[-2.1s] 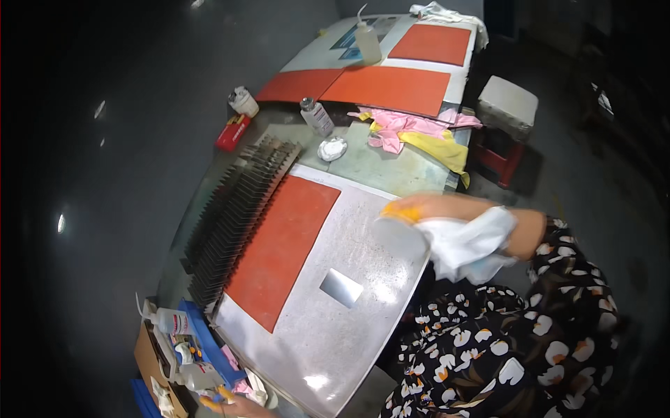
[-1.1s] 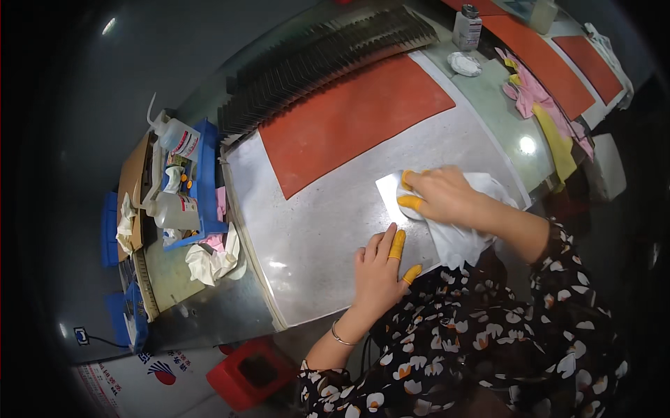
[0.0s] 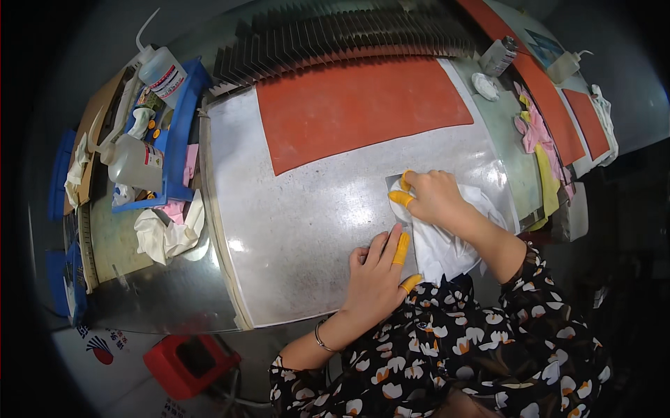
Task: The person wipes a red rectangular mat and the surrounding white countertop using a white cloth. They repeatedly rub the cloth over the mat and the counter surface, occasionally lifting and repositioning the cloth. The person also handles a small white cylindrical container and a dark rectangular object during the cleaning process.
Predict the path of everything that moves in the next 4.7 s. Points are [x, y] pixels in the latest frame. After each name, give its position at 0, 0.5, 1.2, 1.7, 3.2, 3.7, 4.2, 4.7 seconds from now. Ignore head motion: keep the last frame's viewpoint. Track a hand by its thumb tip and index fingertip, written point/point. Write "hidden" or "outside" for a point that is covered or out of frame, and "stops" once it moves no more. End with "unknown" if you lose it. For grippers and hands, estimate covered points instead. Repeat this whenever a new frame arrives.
dark rectangular metal plate: [401, 199] [401, 199] [401, 199] [401, 199] [419, 225] [402, 213] stops
white cloth wrapped around a round pad: [445, 226] [443, 216] [445, 229] [450, 247] [515, 240] [468, 236] [449, 224] [444, 229]
left hand: [413, 279]/[400, 243] [410, 279]/[399, 244] [402, 278]/[394, 251] [379, 278]/[375, 253] [422, 241]/[425, 194] [396, 288]/[396, 249] [407, 294]/[400, 263] [403, 294]/[398, 264]
right hand: [397, 194]/[409, 187] [396, 179]/[406, 173] [391, 201]/[407, 194] [397, 227]/[414, 221] [507, 200]/[504, 201] [431, 212]/[437, 201] [400, 202]/[406, 192] [389, 204]/[404, 196]

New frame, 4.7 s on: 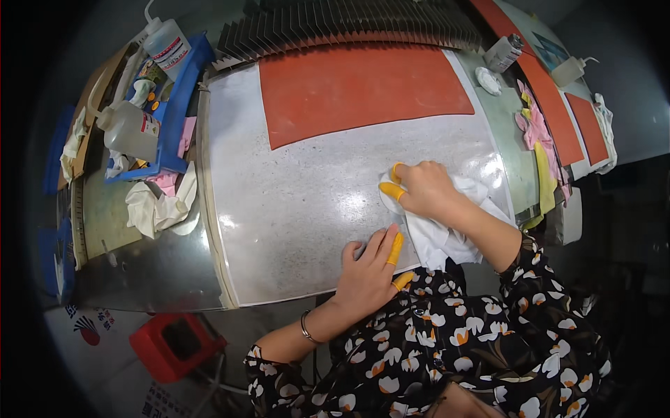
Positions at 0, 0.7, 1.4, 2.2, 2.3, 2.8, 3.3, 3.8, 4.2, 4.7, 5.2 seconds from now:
dark rectangular metal plate: [394, 195] [394, 195] [394, 195] [407, 206] [412, 211] [400, 195] stops
white cloth wrapped around a round pad: [440, 216] [444, 241] [461, 264] [500, 241] [499, 241] [500, 241] [499, 247] [500, 246] [487, 248] [429, 212] [428, 226]
left hand: [395, 281]/[391, 249] [389, 271]/[386, 255] [383, 256]/[369, 219] [403, 229]/[398, 172] [406, 232]/[408, 179] [394, 225]/[388, 165] [368, 246]/[340, 190] [376, 243]/[352, 196] [373, 253]/[357, 212] [395, 275]/[387, 241] [386, 276]/[383, 251]
right hand: [385, 187]/[401, 181] [400, 226]/[416, 219] [435, 246]/[436, 239] [493, 221]/[491, 222] [496, 223]/[494, 224] [490, 217]/[488, 218] [489, 229]/[487, 230] [489, 232]/[487, 232] [478, 205]/[476, 207] [392, 170]/[402, 163] [390, 194]/[404, 189]

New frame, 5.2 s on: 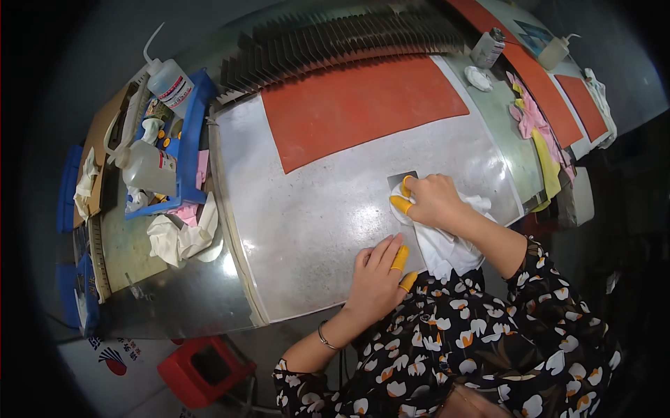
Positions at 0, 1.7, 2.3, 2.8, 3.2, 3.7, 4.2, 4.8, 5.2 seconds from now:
dark rectangular metal plate: [405, 191] [420, 196] [406, 204] [412, 204] [398, 210] [562, 121] [570, 131] [570, 121] [570, 117]
white cloth wrapped around a round pad: [440, 227] [491, 249] [495, 247] [475, 238] [499, 262] [596, 202] [593, 158] [604, 135] [592, 141]
left hand: [405, 278]/[400, 256] [435, 218]/[426, 161] [402, 235]/[383, 175] [412, 235]/[399, 175] [402, 231]/[400, 168] [570, 135]/[561, 108] [573, 146]/[570, 110] [573, 131]/[572, 102] [580, 157]/[575, 135]
right hand: [399, 201]/[412, 195] [478, 224]/[481, 221] [481, 222]/[486, 220] [444, 221]/[452, 212] [491, 228]/[487, 223] [600, 180]/[600, 173] [596, 136]/[592, 134] [606, 118]/[599, 117] [581, 120]/[581, 121]

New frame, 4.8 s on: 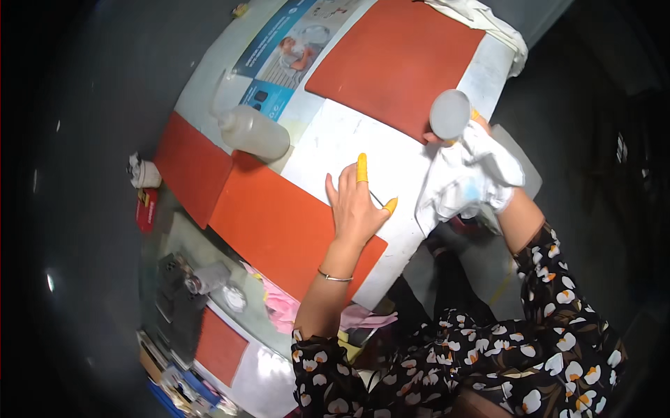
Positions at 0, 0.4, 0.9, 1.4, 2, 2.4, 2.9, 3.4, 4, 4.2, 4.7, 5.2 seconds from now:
dark rectangular metal plate: [375, 195] [378, 179] stops
white cloth wrapped around a round pad: [465, 162] [439, 193] [422, 175] [428, 195] [438, 205] [446, 216] [428, 197] [464, 212] [482, 230] [480, 233] [485, 217] [395, 192]
left hand: [392, 202]/[360, 158] [419, 242]/[392, 220] [426, 231]/[394, 211] [415, 238]/[392, 223] [400, 241]/[384, 227] [398, 240]/[384, 224] [409, 232]/[389, 213] [409, 216]/[407, 220] [425, 239]/[428, 241] [419, 238]/[425, 237] [414, 241]/[407, 232] [423, 230]/[405, 224]
right hand: [459, 110]/[446, 114] [393, 182]/[400, 169] [364, 167]/[371, 159] [384, 190]/[392, 183] [396, 211]/[403, 200] [415, 215]/[421, 208] [394, 173]/[394, 176] [423, 200]/[413, 206] [438, 219]/[429, 227] [436, 222]/[426, 229] [446, 224]/[439, 225] [345, 184]/[346, 175]

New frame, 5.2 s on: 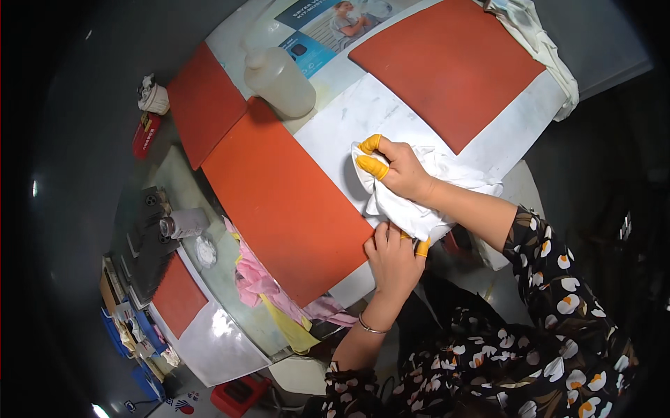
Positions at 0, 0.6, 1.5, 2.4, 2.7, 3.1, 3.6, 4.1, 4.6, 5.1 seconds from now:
dark rectangular metal plate: [393, 176] [393, 176] [393, 176] [393, 176] [393, 176] [393, 176] [393, 176] [393, 176] [406, 193] [391, 182]
white cloth wrapped around a round pad: [408, 194] [393, 175] [481, 257] [437, 196] [435, 192] [436, 203] [440, 224] [463, 243] [473, 228] [472, 225]
left hand: [422, 242]/[406, 230] [421, 241]/[404, 221] [386, 224]/[355, 190] [415, 245]/[397, 216] [416, 243]/[400, 218] [413, 243]/[400, 222] [375, 249]/[366, 226] [395, 206]/[373, 156] [412, 207]/[406, 160] [391, 213]/[369, 165]
right hand: [359, 170]/[362, 161] [336, 163]/[342, 150] [459, 224]/[450, 224] [389, 170]/[400, 161] [385, 166]/[393, 159] [392, 181]/[402, 176] [400, 211]/[410, 204] [436, 234]/[447, 224] [455, 205]/[461, 196] [453, 200]/[460, 193]

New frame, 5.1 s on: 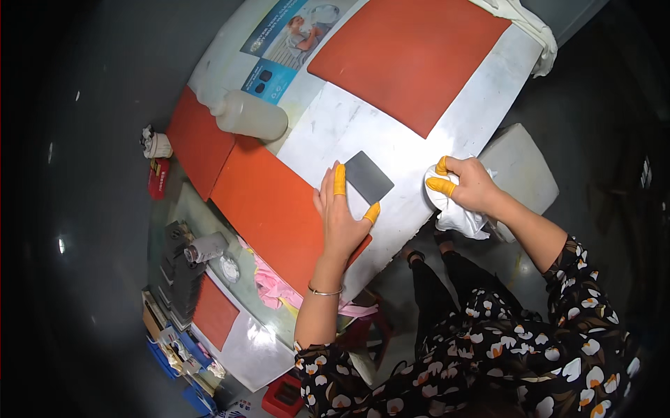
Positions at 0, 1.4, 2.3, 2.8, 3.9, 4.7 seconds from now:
dark rectangular metal plate: [367, 178] hidden [368, 180] [376, 184] [255, 316] [438, 227]
white cloth wrapped around a round pad: [456, 204] [405, 185] [438, 218] [521, 241] [307, 226] [279, 241]
left hand: [375, 205]/[342, 166] [403, 240]/[383, 217] [381, 203]/[337, 170] [390, 198]/[356, 158] [234, 308]/[258, 278] [400, 222]/[454, 191]
right hand: [430, 182]/[440, 174] [353, 170]/[364, 162] [401, 215]/[412, 206] [501, 200]/[505, 204] [320, 215]/[309, 187] [486, 254]/[493, 233]

